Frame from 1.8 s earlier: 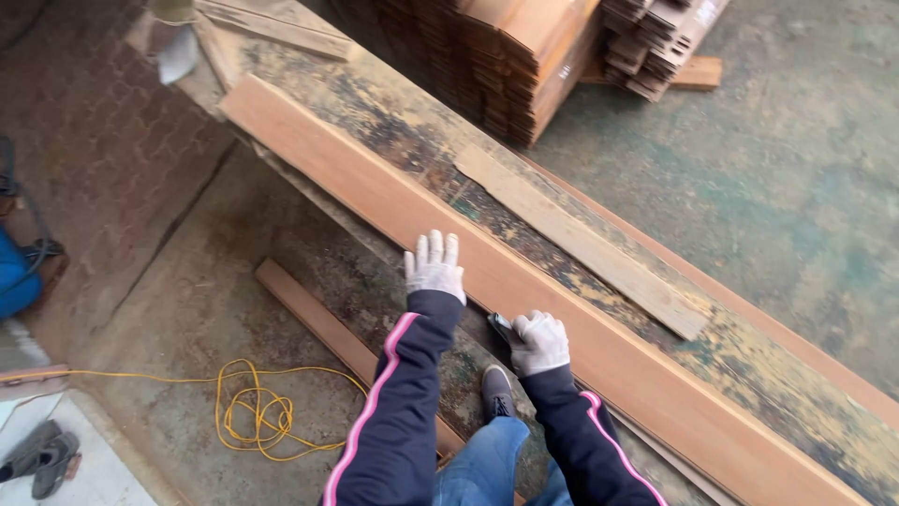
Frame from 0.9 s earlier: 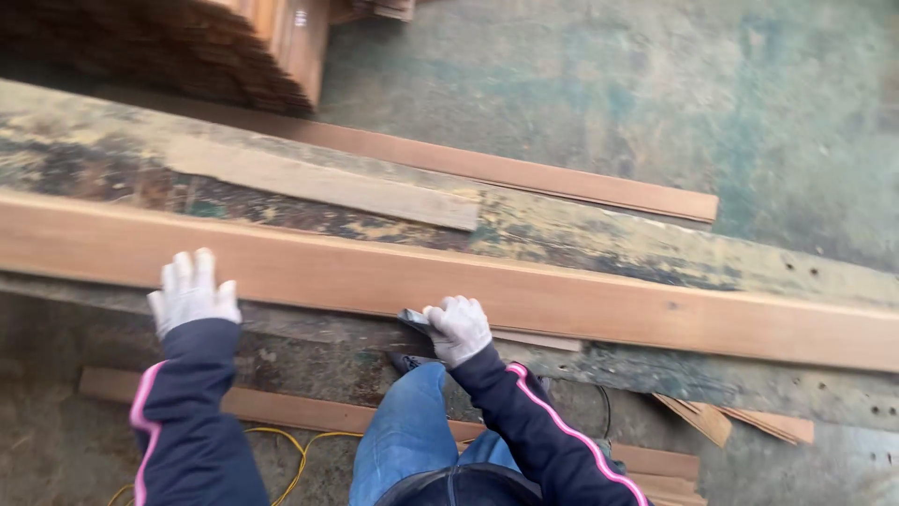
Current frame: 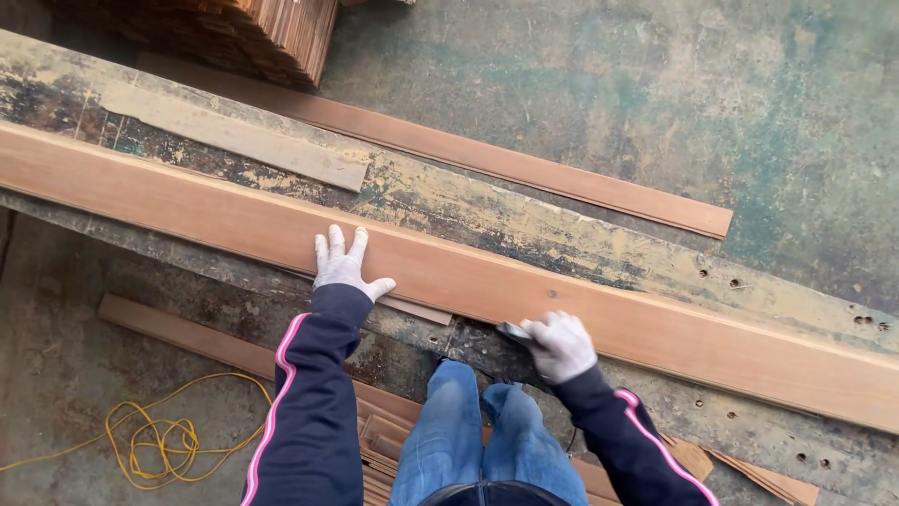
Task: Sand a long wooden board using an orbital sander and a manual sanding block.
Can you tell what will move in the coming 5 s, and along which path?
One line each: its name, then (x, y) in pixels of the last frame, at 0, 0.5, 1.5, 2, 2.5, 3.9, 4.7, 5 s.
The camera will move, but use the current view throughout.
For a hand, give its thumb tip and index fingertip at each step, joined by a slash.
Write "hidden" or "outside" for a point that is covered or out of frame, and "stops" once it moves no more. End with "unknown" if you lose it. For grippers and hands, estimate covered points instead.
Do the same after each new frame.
gray hand sanding block: (517, 335) (481, 319) (402, 303) (337, 283) (500, 314) (603, 347) (698, 360) (577, 326)
left hand: (391, 284)/(358, 224) (389, 284)/(357, 224) (366, 282)/(356, 230) (319, 268)/(297, 221) (315, 270)/(295, 229) (463, 304)/(460, 276) (363, 378)/(358, 352) (353, 363)/(320, 339)
right hand: (519, 334)/(518, 328) (485, 318)/(493, 318) (420, 305)/(422, 304) (362, 287)/(363, 288) (511, 315)/(515, 314) (616, 351)/(614, 345) (698, 357)/(707, 358) (576, 323)/(592, 326)

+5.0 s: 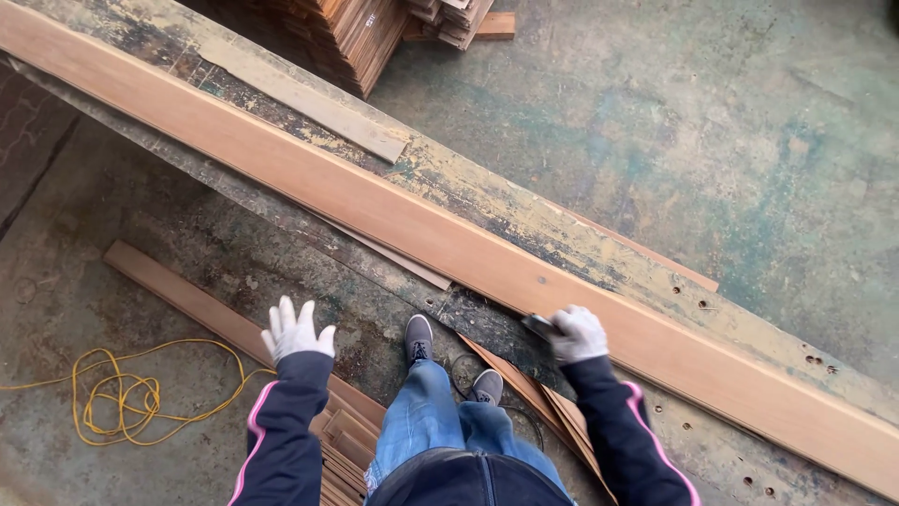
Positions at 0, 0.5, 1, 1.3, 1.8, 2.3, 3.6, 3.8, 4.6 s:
gray hand sanding block: (541, 327) (498, 318) (431, 285) (441, 302) (334, 242) (259, 188) (276, 201) (365, 237) (231, 235)
left hand: (333, 330)/(308, 302) (371, 245)/(361, 204) (380, 252)/(369, 213) (343, 255)/(336, 225) (252, 201)/(241, 175) (133, 128)/(121, 105) (165, 98)/(161, 74) (169, 115)/(165, 96) (244, 244)/(257, 253)
right hand: (540, 325)/(555, 329) (500, 313)/(509, 315) (436, 284)/(444, 283) (437, 293)/(452, 300) (336, 239)/(349, 240) (260, 186)/(266, 183) (279, 200)/(284, 199) (365, 224)/(378, 226) (248, 258)/(241, 226)

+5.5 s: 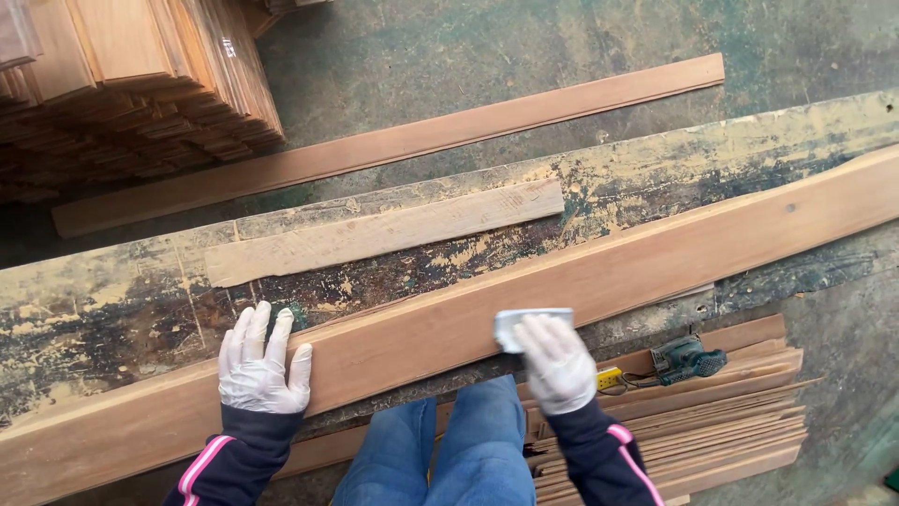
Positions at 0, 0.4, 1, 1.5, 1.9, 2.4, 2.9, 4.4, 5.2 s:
gray hand sanding block: (531, 327) (569, 318) (530, 332) (508, 350) (534, 334) (529, 288) (551, 295) (438, 298) (545, 294)
left hand: (309, 346)/(285, 311) (313, 343)/(278, 299) (316, 340)/(280, 296) (319, 338)/(282, 294) (321, 335)/(285, 290) (318, 332)/(282, 288) (318, 332)/(281, 287) (301, 325)/(268, 285) (289, 320)/(261, 278)
right hand: (525, 351)/(513, 330) (553, 343)/(541, 325) (522, 360)/(509, 338) (532, 353)/(520, 333) (538, 353)/(527, 330) (524, 308)/(514, 292) (530, 311)/(515, 298) (413, 322)/(405, 300) (532, 313)/(521, 298)

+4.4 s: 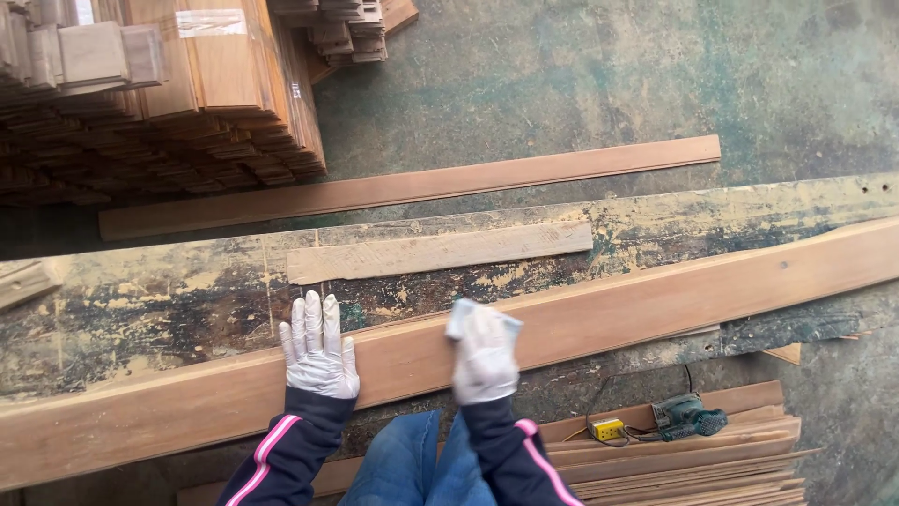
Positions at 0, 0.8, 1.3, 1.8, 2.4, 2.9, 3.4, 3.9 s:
gray hand sanding block: (482, 322) (577, 325) (657, 312) (706, 310) (686, 311) (710, 308) (663, 399) (664, 333)
left hand: (349, 340)/(327, 300) (340, 334)/(323, 293) (342, 330)/(324, 288) (429, 366)/(423, 324) (520, 388)/(510, 337) (507, 378)/(502, 335) (625, 386)/(609, 353) (621, 354)/(591, 340)
right hand: (456, 344)/(453, 322) (564, 342)/(556, 327) (623, 327)/(621, 317) (683, 323)/(685, 314) (672, 320)/(670, 308) (689, 321)/(690, 312) (683, 416)/(660, 424) (675, 328)/(670, 320)

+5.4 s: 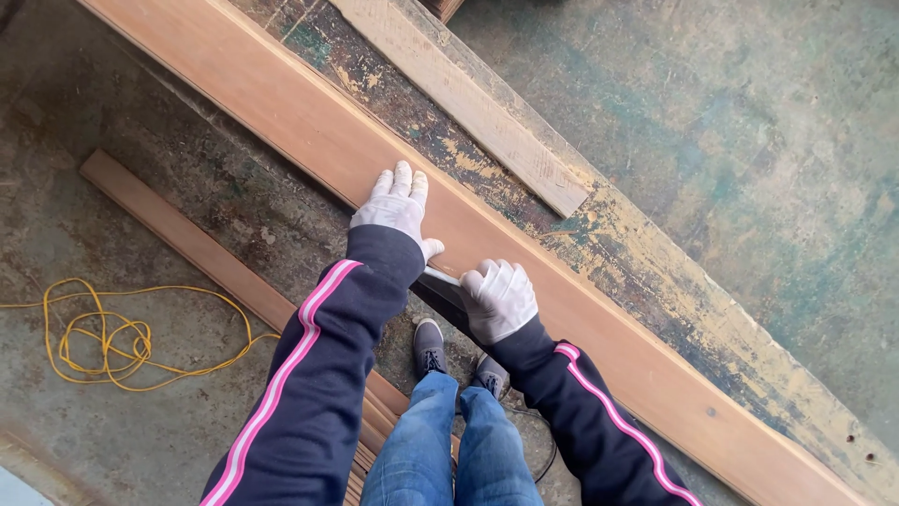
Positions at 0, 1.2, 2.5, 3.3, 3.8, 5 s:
gray hand sanding block: (442, 291) (639, 423) (684, 440) (767, 488) outside (729, 465)
left hand: (439, 253)/(412, 168) (572, 342)/(570, 276) (557, 331)/(552, 269) (644, 366)/(642, 321) (648, 392)/(631, 364) (644, 388)/(625, 359)
right hand: (476, 299)/(476, 293) (654, 423)/(671, 434) (694, 440)/(713, 449) (767, 484)/(784, 500) (797, 502)/outside (740, 470)/(755, 471)

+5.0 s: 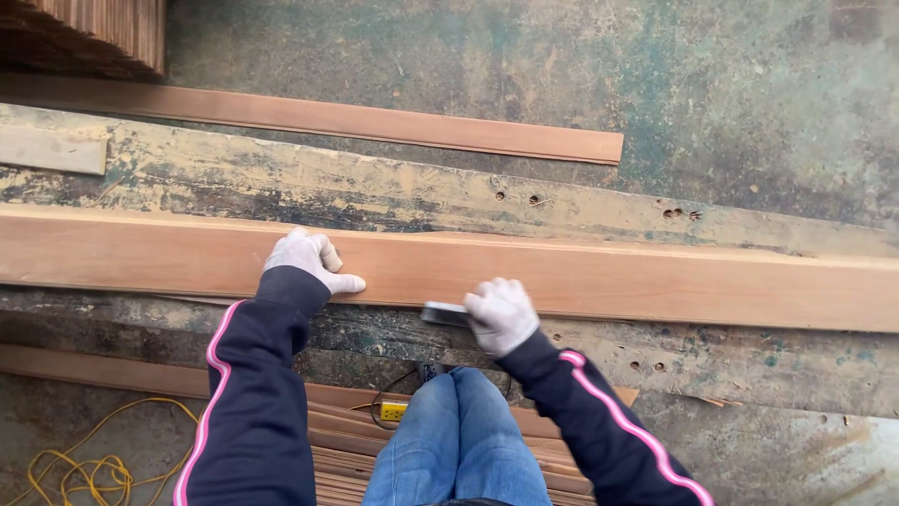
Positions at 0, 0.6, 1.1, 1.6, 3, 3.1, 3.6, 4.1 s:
gray hand sanding block: (448, 315) (539, 300) (659, 331) (717, 343) (438, 333) (431, 329) (588, 337) (876, 361)
left hand: (360, 288)/(330, 272) (362, 267)/(342, 251) (489, 282)/(463, 267) (499, 293)/(473, 281) (440, 292)/(417, 290) (433, 286)/(411, 288) (419, 291)/(380, 287) (402, 278)/(366, 274)
right hand: (471, 312)/(472, 307) (561, 297)/(567, 299) (668, 328)/(680, 328) (726, 339)/(734, 336) (450, 325)/(449, 322) (444, 319)/(441, 314) (615, 337)/(621, 335) (893, 371)/outside

